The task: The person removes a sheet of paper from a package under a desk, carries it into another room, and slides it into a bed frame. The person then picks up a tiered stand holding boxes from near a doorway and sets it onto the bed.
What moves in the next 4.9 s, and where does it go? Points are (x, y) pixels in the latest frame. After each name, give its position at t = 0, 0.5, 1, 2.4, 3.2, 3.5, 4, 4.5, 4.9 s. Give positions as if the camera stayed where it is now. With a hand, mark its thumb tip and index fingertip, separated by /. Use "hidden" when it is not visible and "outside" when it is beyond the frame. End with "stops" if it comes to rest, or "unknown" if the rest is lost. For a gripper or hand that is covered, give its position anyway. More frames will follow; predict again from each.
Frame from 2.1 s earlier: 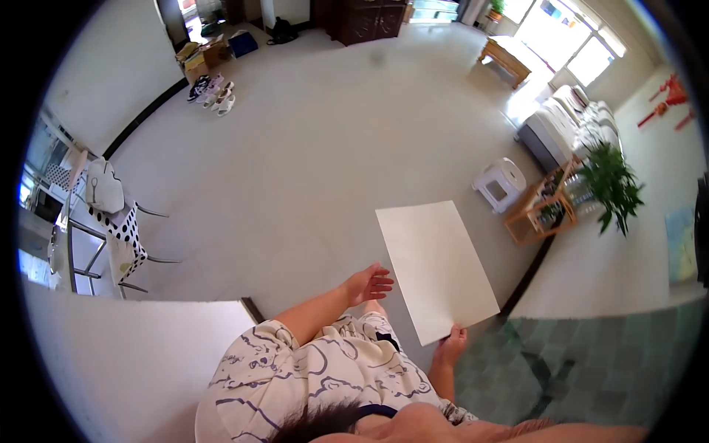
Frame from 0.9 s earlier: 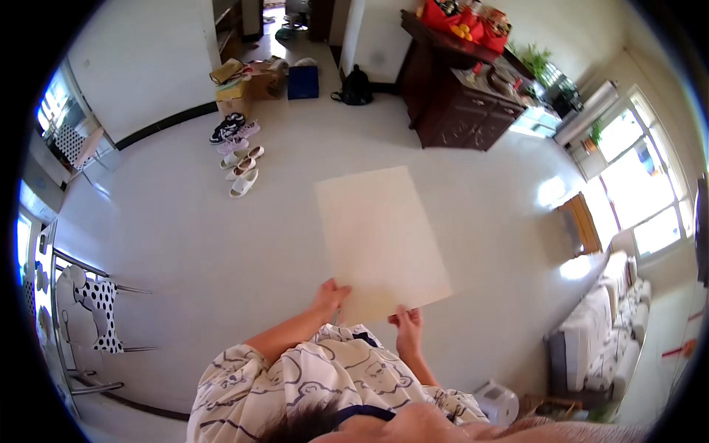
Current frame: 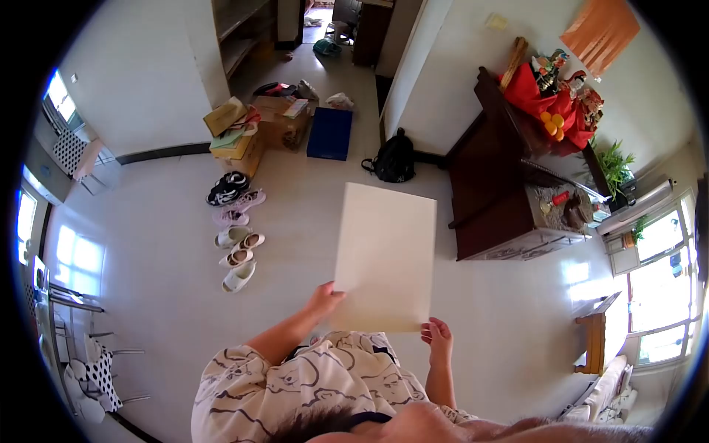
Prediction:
cream sheet of paper: (385, 259) (392, 149) (363, 79) (343, 36) (299, 26) (290, 25) (282, 32) (255, 38) (250, 44)
left hand: (344, 291)/(345, 285) (348, 174)/(349, 169) (322, 92)/(321, 93) (336, 33)/(337, 38) (300, 27)/(297, 28) (291, 24)/(288, 27) (275, 31)/(275, 34) (260, 47)/(257, 48) (249, 54)/(244, 54)
right hand: (433, 320)/(430, 316) (426, 167)/(425, 167) (391, 87)/(390, 89) (358, 41)/(357, 41) (319, 22)/(319, 22) (304, 19)/(304, 21) (298, 20)/(297, 20) (265, 30)/(264, 31) (256, 38)/(255, 39)

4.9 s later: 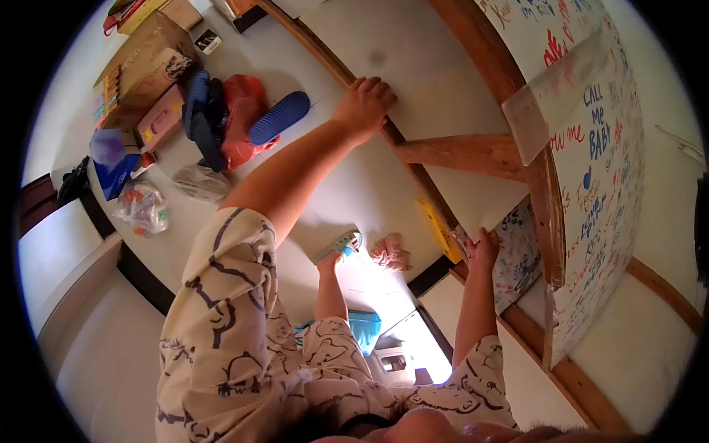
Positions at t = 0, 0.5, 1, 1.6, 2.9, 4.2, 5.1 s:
cream sheet of paper: (479, 195) (496, 217) (485, 214) (480, 187) (462, 178) (458, 174) (455, 175)
left hand: (384, 110)/(391, 90) (392, 120)/(402, 94) (393, 119)/(411, 86) (388, 106)/(403, 101) (385, 118)/(398, 113) (378, 120)/(377, 98) (365, 115)/(369, 94)
right hand: (484, 226)/(485, 223) (497, 278)/(504, 273) (482, 276)/(485, 272) (485, 229)/(485, 222) (463, 221)/(473, 215) (464, 220)/(479, 209) (464, 219)/(479, 210)

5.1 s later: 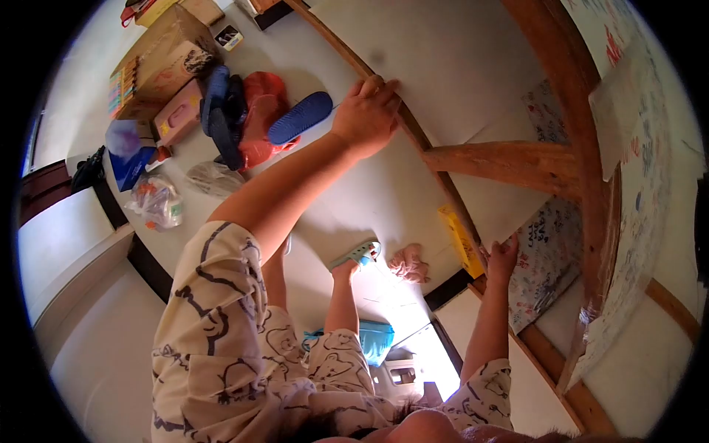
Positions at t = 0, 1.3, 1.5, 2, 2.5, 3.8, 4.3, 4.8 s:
cream sheet of paper: (495, 190) (495, 190) (496, 195) (493, 197) hidden (509, 211) stops
metal scissors: hidden hidden hidden hidden hidden (331, 434) outside outside
left hand: (395, 115)/(399, 91) (419, 140)/(435, 135) (409, 128)/(423, 118) (395, 128)/(412, 112) (310, 280)/(312, 270) (154, 245)/(156, 240) (252, 329)/(256, 319) (280, 355)/(290, 345)
right hand: (495, 238)/(511, 229) (492, 239)/(507, 226) (495, 238)/(508, 229) (489, 248)/(505, 234) (552, 290)/(556, 288) (314, 402)/(304, 404) outside outside

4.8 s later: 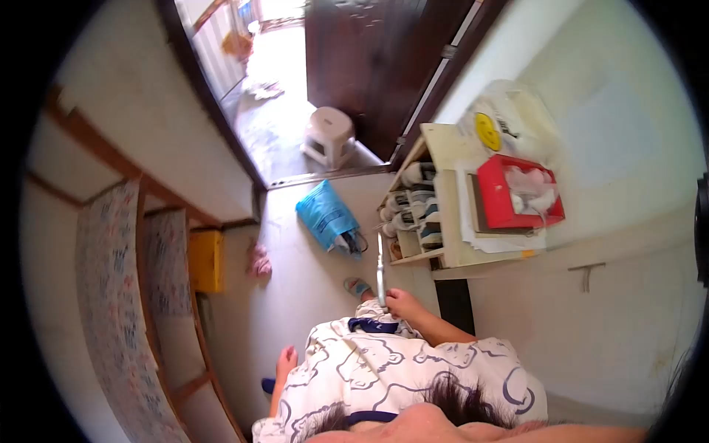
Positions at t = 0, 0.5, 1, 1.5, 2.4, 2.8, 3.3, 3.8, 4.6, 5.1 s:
metal scissors: (381, 271) (336, 318) (358, 325) (369, 298) (398, 269) stops
white smiley-face plastic bag: (507, 125) (507, 125) (507, 125) (507, 125) (507, 125) (507, 125) (507, 125) (507, 125) (507, 125) (484, 128)
left hand: (295, 349)/(293, 345) (293, 385)/(290, 381) (325, 378)/(322, 376) (356, 355)/(355, 351) (329, 320)/(326, 318) (354, 355)/(350, 353) (326, 345)/(321, 343) (286, 321)/(274, 310) (366, 275)/(365, 265) (357, 280)/(355, 271)
right hand: (381, 297)/(381, 300) (352, 316)/(350, 323) (365, 325)/(368, 327) (378, 305)/(378, 308) (398, 279)/(399, 282) (362, 318)/(362, 317) (352, 318)/(351, 318) (305, 308)/(301, 309) (495, 244)/(488, 236) (508, 158)/(505, 159)

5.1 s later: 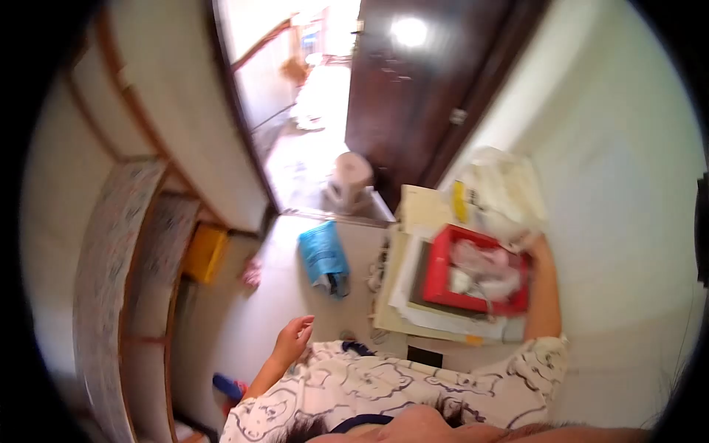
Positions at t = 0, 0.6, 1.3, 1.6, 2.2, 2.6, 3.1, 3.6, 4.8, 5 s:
white smiley-face plastic bag: (498, 196) (483, 169) (489, 148) (492, 136) (294, 127) (150, 197) (105, 167) (110, 157) (95, 162) (95, 162)
left hand: (310, 326)/(311, 316) (275, 360)/(274, 350) unknown
right hand: (520, 235)/(517, 235) (530, 205)/(533, 207) unknown

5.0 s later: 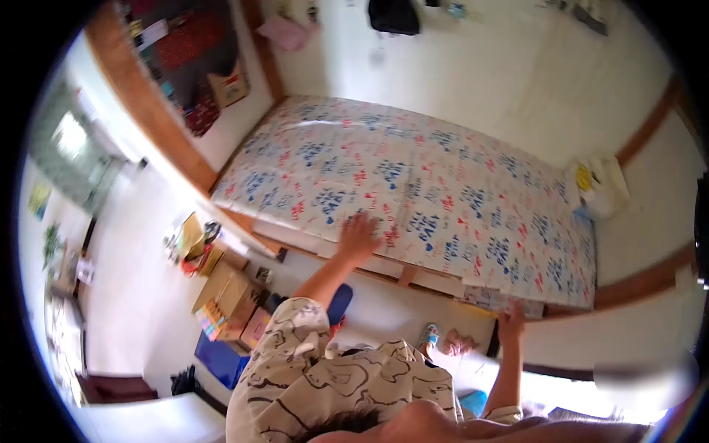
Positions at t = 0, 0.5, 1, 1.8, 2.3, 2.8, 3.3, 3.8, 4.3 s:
board stacked with papers and a red box: outside outside outside hidden hidden outside (384, 381) (241, 125) (259, 70)
left hand: (382, 239)/(375, 216) (337, 223)/(335, 208) unknown
right hand: (500, 310)/(510, 297) (449, 421)/(457, 417) unknown

